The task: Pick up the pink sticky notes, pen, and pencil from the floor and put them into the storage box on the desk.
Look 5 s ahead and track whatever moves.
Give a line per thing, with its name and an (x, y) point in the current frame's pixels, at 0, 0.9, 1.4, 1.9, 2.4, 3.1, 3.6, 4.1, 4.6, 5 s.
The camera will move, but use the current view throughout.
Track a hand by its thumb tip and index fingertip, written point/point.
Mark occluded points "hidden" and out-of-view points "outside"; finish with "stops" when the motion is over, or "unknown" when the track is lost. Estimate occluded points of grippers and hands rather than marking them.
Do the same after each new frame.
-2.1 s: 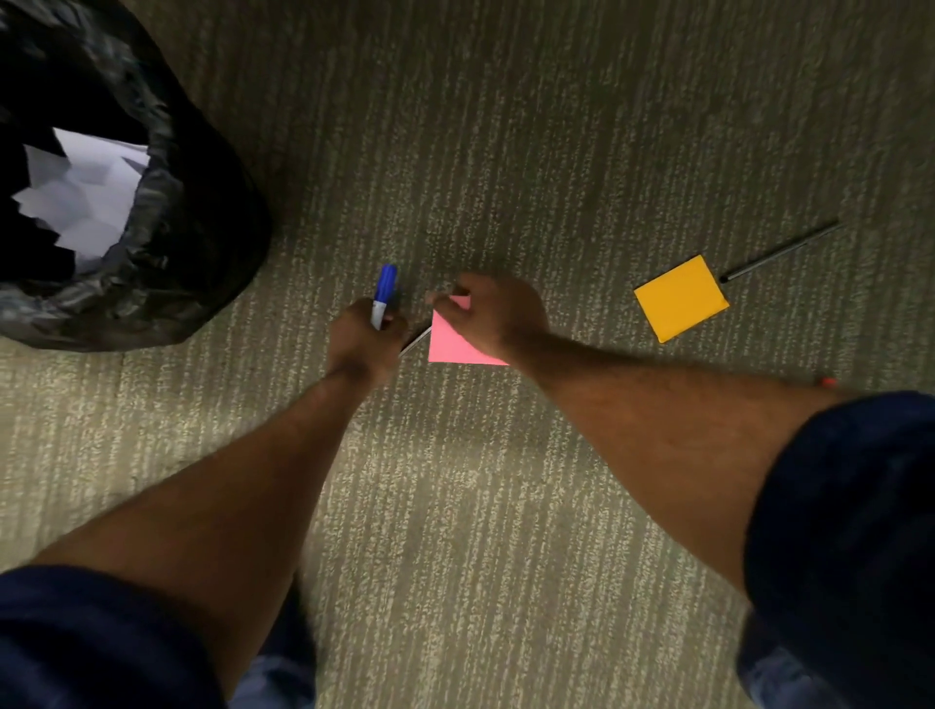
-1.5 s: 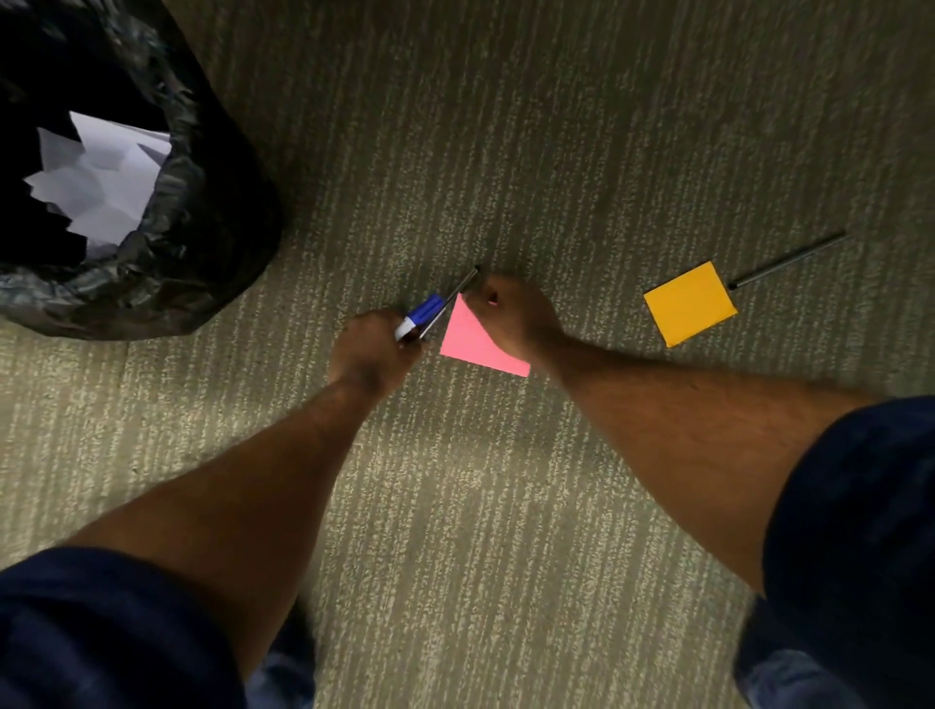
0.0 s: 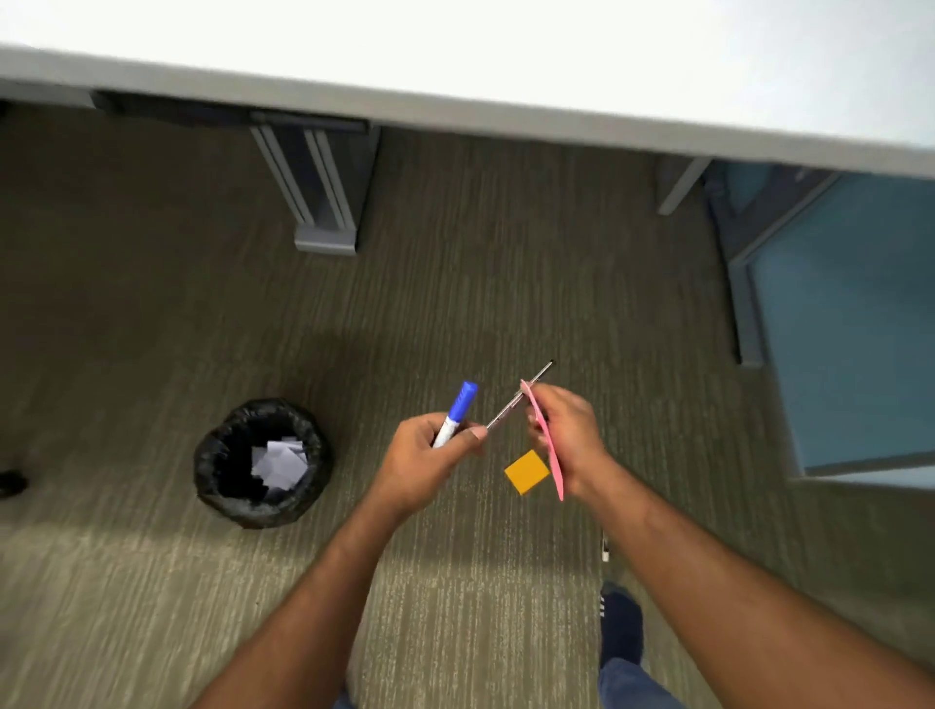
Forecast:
pink sticky note pad: (546, 439) (356, 209) outside outside outside outside outside outside outside outside
white marker with blue cap: (447, 428) (45, 221) outside outside outside outside outside outside outside outside
dark striped pencil: (519, 396) outside outside outside outside outside outside outside outside outside
left hand: (482, 431)/(478, 448) (145, 197)/(193, 177) outside outside outside outside outside outside outside outside
right hand: (522, 387)/(532, 405) (412, 105)/(374, 125) outside outside outside outside outside outside outside outside

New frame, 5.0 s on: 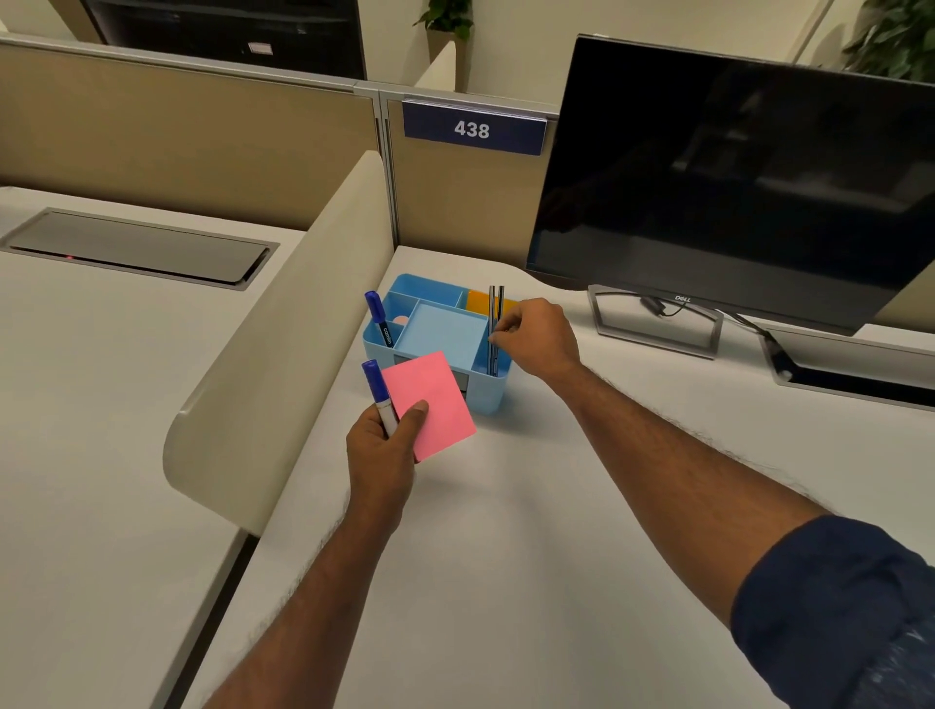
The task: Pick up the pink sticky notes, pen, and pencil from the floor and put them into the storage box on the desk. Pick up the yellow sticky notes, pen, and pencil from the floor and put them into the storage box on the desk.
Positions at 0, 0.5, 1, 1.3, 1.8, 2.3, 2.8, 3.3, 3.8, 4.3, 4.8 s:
pink sticky note pad: (431, 405) (471, 358) (513, 236) (501, 271) (502, 309) stops
white marker with blue cap: (389, 418) (413, 391) (423, 400) (421, 400) (429, 396) (420, 379) (399, 297) (381, 325) stops
left hand: (419, 399)/(411, 402) (441, 371)/(442, 380) (428, 370)/(448, 379) (422, 370)/(447, 381) (425, 371)/(454, 375) (407, 365)/(437, 364) (356, 360)/(359, 347) (356, 361)/(359, 352) (387, 404)/(395, 387) (433, 605)/(437, 556) outside
right hand: (495, 332)/(499, 331) (480, 344)/(479, 328) (528, 229)/(532, 221) (516, 265)/(517, 256) (532, 270)/(530, 265) (411, 323)/(412, 323) (406, 257)/(410, 254) (406, 324)/(404, 306) (475, 417)/(476, 404) (551, 611)/(554, 587) outside

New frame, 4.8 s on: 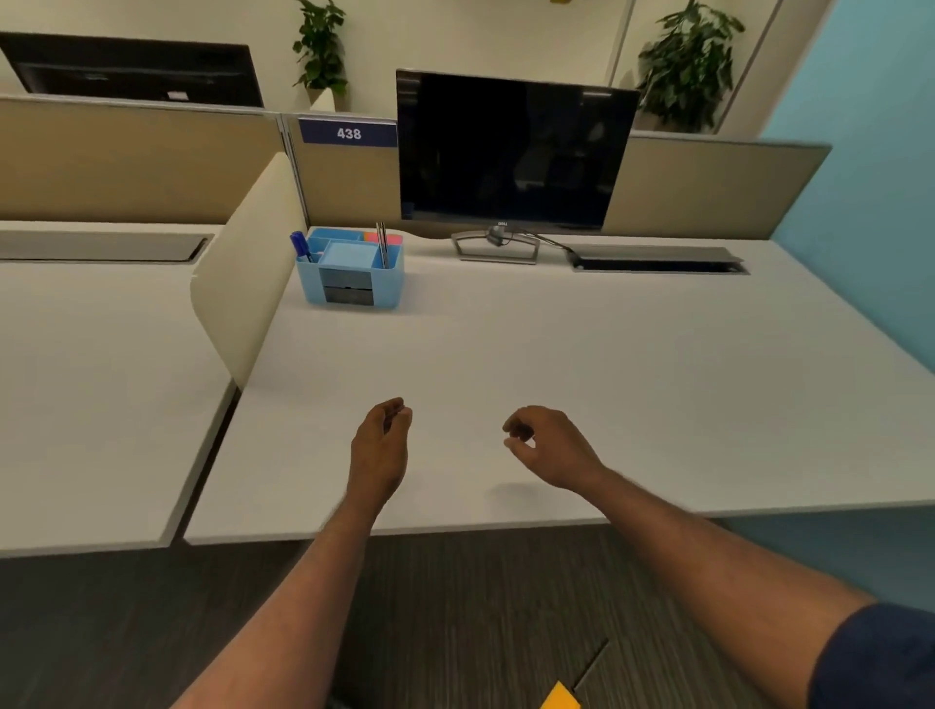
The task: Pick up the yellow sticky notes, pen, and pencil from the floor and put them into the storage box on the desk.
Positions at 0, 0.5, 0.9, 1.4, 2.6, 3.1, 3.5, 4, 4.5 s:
yellow sticky note pad: (560, 699) (560, 699) (560, 699) (560, 699) (560, 699) outside outside outside outside
left hand: (405, 409)/(401, 398) (513, 505)/(498, 485) (626, 597)/(596, 565) outside/(715, 679) outside/(586, 705) outside/(565, 690) outside/(548, 684) outside/(554, 699) outside
right hand: (508, 440)/(507, 434) (602, 526)/(597, 517) (688, 596)/(680, 585) outside/(793, 705) outside outside outside outside (580, 707)/(587, 706)

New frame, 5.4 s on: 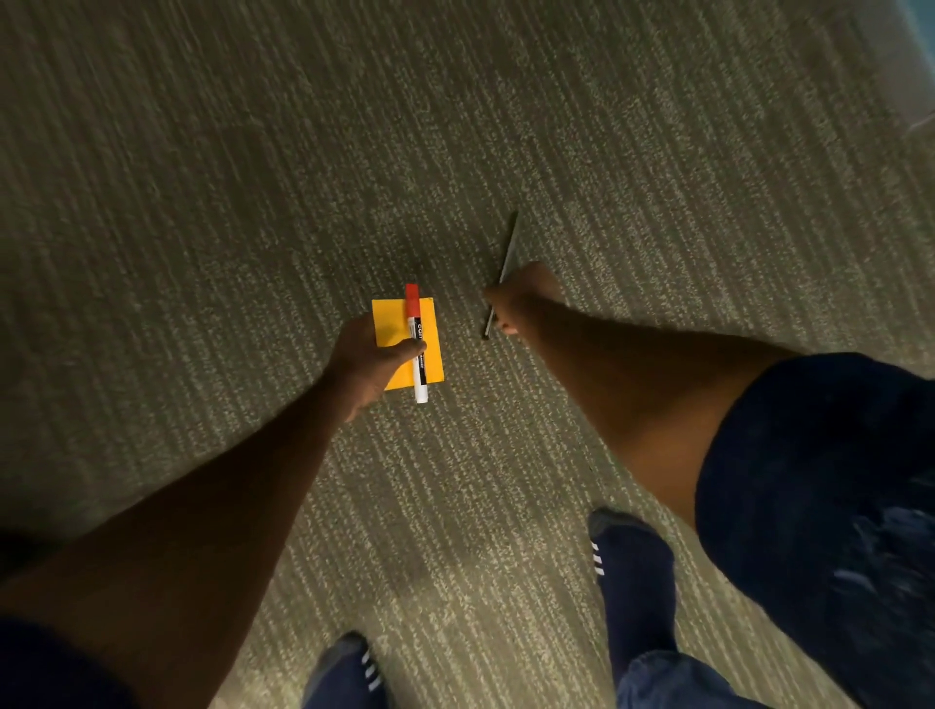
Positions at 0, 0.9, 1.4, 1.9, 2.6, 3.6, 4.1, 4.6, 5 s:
yellow sticky note pad: (408, 344) (374, 22) hidden hidden hidden hidden hidden hidden hidden
marker with red cap: (416, 344) (453, 61) hidden hidden hidden hidden hidden hidden hidden
left hand: (421, 346)/(411, 340) (474, 83)/outside unknown
right hand: (491, 289)/(503, 293) (539, 200)/(538, 172) unknown

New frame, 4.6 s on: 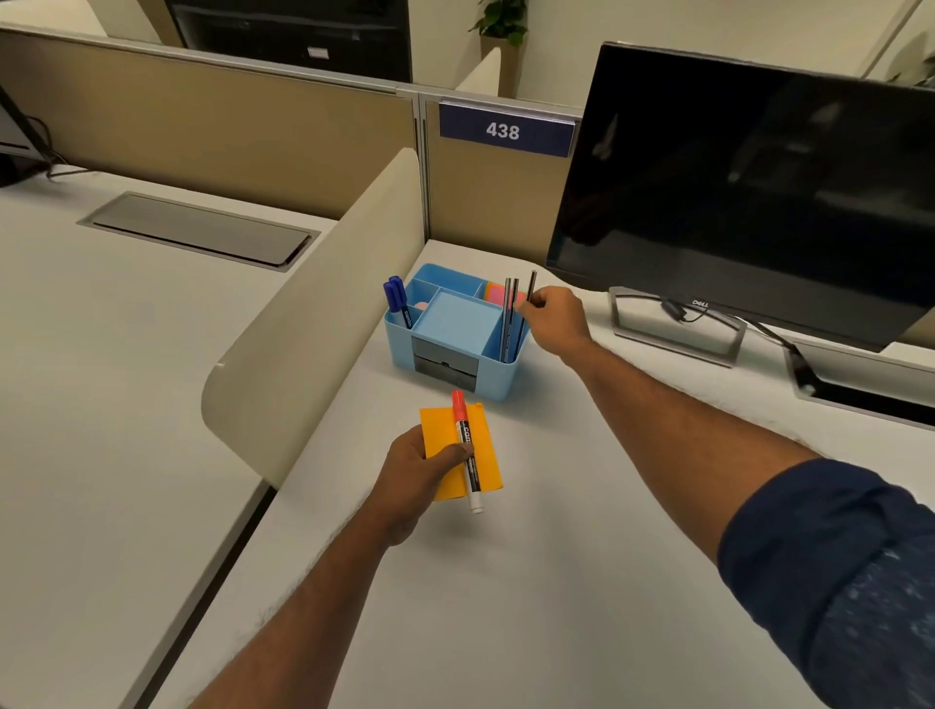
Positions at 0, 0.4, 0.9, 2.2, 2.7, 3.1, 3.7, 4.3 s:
yellow sticky note pad: (462, 452) (460, 434) (467, 428) (415, 418) (448, 397) (476, 369) (523, 228) (511, 284)
marker with red cap: (467, 450) (465, 436) (485, 430) (420, 303) stops
left hand: (465, 440)/(459, 426) (464, 426)/(460, 412) (483, 416)/(463, 398) (412, 403)/(403, 396) (448, 384)/(428, 370) (469, 367)/(461, 354) (467, 363)/(463, 339) (465, 367)/(458, 340)
right hand: (517, 300)/(521, 315) (539, 314)/(549, 308) (463, 392)/(480, 382) (430, 299)/(435, 280) (467, 356)/(467, 353) (499, 338)/(498, 331) (553, 214)/(558, 214) (536, 270)/(540, 269)

